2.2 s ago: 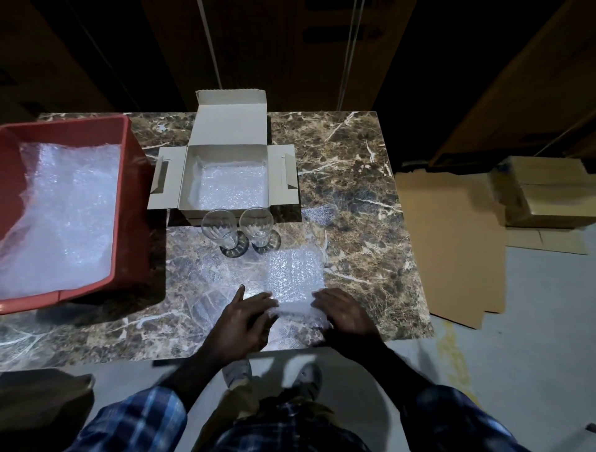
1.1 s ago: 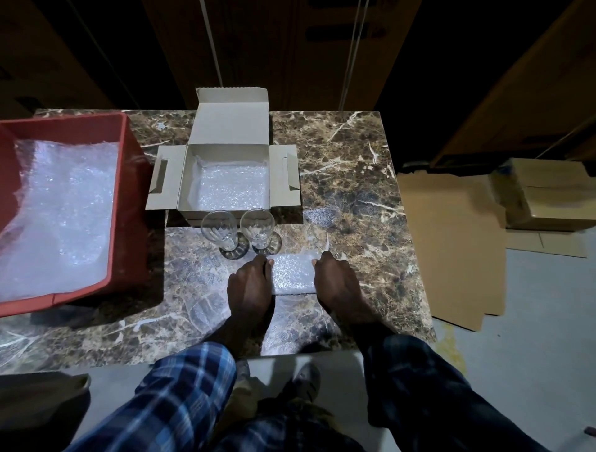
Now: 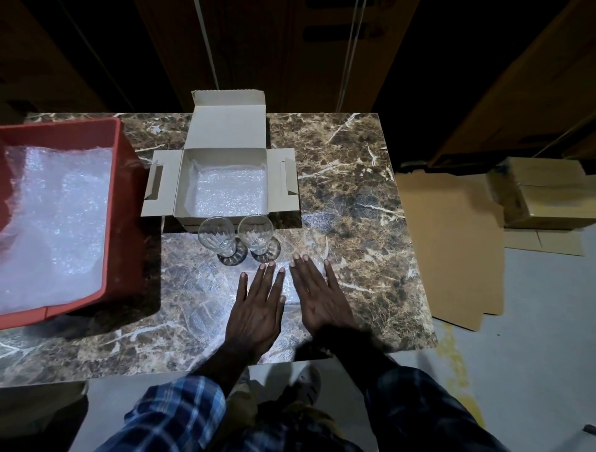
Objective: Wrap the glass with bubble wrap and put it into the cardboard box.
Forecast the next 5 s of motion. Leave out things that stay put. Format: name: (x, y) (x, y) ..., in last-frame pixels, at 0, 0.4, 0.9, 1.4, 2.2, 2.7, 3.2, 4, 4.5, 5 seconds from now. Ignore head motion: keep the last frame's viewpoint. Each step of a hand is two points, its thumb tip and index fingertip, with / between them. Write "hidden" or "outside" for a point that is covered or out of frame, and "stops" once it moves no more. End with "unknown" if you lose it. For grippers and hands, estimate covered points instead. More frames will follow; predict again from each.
small bubble wrap sheet: (290, 284) (295, 282) (291, 283) (289, 282) (292, 272) (291, 273) (288, 275) (288, 289) (288, 286) (296, 280)
left hand: (281, 298)/(278, 270) (281, 298)/(272, 267) (282, 305)/(273, 271) (272, 299)/(276, 285) (271, 262)/(261, 269) (268, 267)/(262, 266) (265, 286)/(272, 266) (267, 316)/(274, 297) (262, 310)/(276, 288) (284, 297)/(291, 294)
right hand: (306, 287)/(296, 264) (312, 290)/(318, 259) (311, 299)/(310, 273) (315, 298)/(302, 280) (309, 271)/(316, 258) (315, 270)/(317, 255) (304, 281)/(305, 269) (298, 302)/(293, 285) (288, 300)/(288, 292) (301, 299)/(298, 295)

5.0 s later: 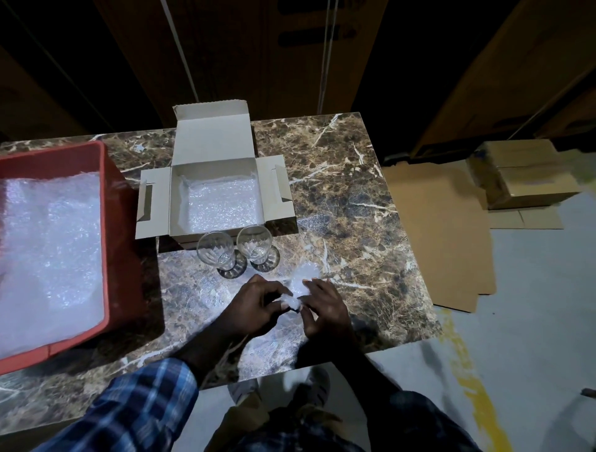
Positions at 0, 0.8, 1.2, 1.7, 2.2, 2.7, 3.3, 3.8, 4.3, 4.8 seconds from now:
small bubble wrap sheet: (299, 286) (304, 279) (303, 275) (300, 278) (302, 277) (305, 269) (305, 270) (297, 284) (262, 233) (260, 244)
left hand: (290, 304)/(297, 301) (301, 283)/(292, 283) (298, 278)/(294, 287) (298, 278)/(300, 266) (297, 290)/(300, 269) (298, 267)/(296, 277) (299, 275)/(294, 271) (296, 292)/(293, 273) (255, 262)/(241, 241) (263, 256)/(241, 224)
right hand: (306, 304)/(302, 300) (309, 279)/(311, 281) (312, 265)/(313, 269) (313, 269)/(313, 270) (310, 285)/(312, 274) (312, 271)/(313, 271) (308, 277)/(311, 268) (296, 294)/(302, 283) (270, 235)/(264, 225) (270, 251)/(263, 238)

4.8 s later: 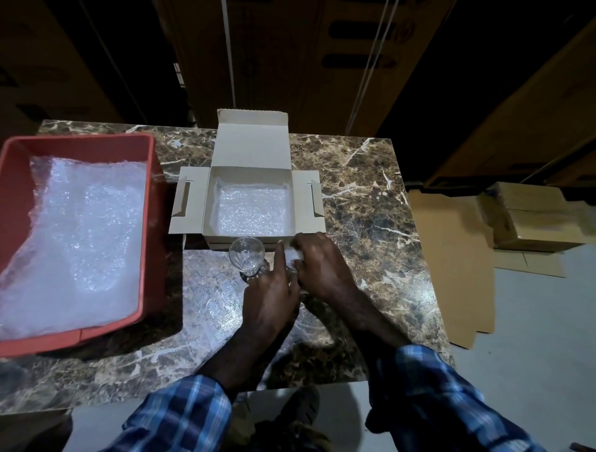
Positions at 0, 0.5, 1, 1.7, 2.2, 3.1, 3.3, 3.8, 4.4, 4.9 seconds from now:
small bubble wrap sheet: (292, 255) (286, 267) (289, 270) (293, 267) stops
large bubble wrap sheet: hidden hidden hidden hidden hidden hidden hidden (57, 257) (62, 261) (20, 275)
left hand: (293, 268)/(275, 233) (303, 279)/(275, 249) (299, 281)/(277, 252) (302, 282)/(280, 253) (302, 282)/(279, 254) (295, 300)/(281, 265) (272, 310)/(270, 287) (66, 299)/(64, 269) (47, 279)/(68, 260) outside/(8, 258)
right hand: (299, 263)/(294, 250) (300, 268)/(292, 264) (299, 269)/(292, 266) (313, 288)/(312, 276) (310, 280)/(295, 263) (308, 260)/(304, 249) (301, 254)/(303, 244) (77, 297)/(81, 276) (92, 275)/(91, 278) (90, 223)/(80, 236)

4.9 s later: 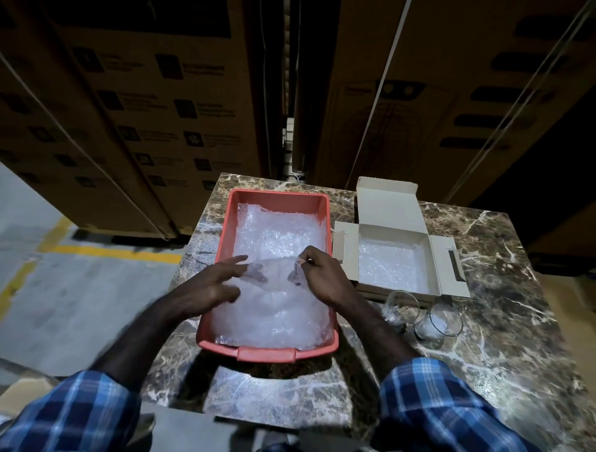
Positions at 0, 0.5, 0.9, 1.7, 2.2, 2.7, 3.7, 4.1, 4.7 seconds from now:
large bubble wrap sheet: (273, 296) (279, 275) (342, 199) outside (562, 376) (553, 385) (514, 384) (502, 380) (507, 380)
left hand: (241, 297)/(267, 282) (248, 237)/(259, 236) (329, 164)/(336, 162) (559, 286)/(579, 278) (493, 406)/(520, 419) (491, 369)/(488, 381) (463, 361)/(463, 336) (457, 363)/(449, 335) (461, 357)/(439, 337)
right hand: (301, 262)/(298, 271) (326, 255)/(309, 251) (418, 185)/(404, 179) outside outside (566, 447)/outside (550, 413)/(532, 364) (526, 389)/(532, 352) (541, 370)/(527, 359)

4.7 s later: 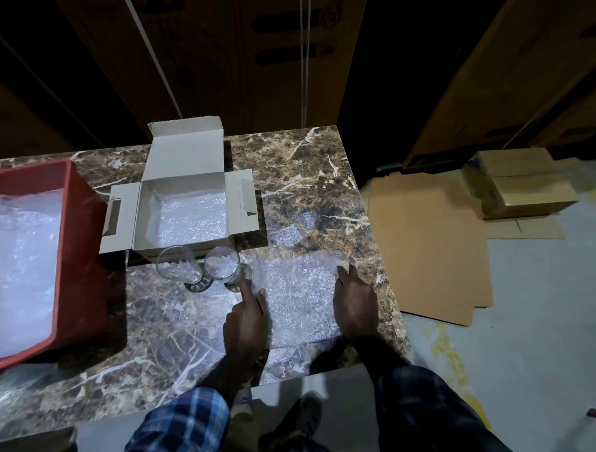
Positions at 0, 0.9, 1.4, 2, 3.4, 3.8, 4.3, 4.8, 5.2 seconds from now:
left hand: (261, 292)/(244, 278) (285, 303)/(278, 275) (284, 313)/(273, 279) (287, 352)/(277, 309) (255, 296)/(244, 294) (256, 295)/(244, 294) (270, 315)/(264, 292) (276, 324)/(268, 292) (280, 332)/(269, 297)
right hand: (341, 278)/(335, 270) (297, 296)/(304, 269) (309, 297)/(323, 268) (308, 344)/(309, 316) (343, 283)/(347, 290) (338, 282)/(346, 274) (289, 319)/(287, 293) (317, 311)/(331, 280) (299, 326)/(295, 300)

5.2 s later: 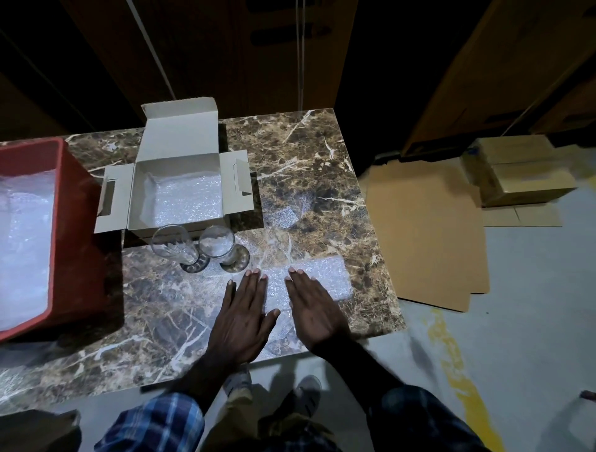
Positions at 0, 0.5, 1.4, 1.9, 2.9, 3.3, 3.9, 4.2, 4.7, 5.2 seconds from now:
large bubble wrap sheet: (289, 284) (288, 285) (315, 275) (317, 278) (309, 279) (296, 278) (293, 280) (297, 276) (298, 273) (292, 274)
left hand: (276, 310)/(264, 277) (250, 309)/(255, 287) (296, 280)/(296, 274) (310, 274)/(302, 262) (295, 306)/(298, 278) (278, 300)/(286, 276) (273, 298)/(280, 281) (278, 275)/(281, 278) (278, 262)/(273, 271) (278, 269)/(271, 264)
right hand: (295, 305)/(291, 280) (289, 313)/(288, 278) (301, 292)/(302, 285) (331, 273)/(341, 271) (318, 290)/(330, 267) (303, 291)/(311, 259) (310, 292)/(311, 274) (313, 297)/(310, 272) (311, 270)/(321, 270) (315, 275)/(311, 261)

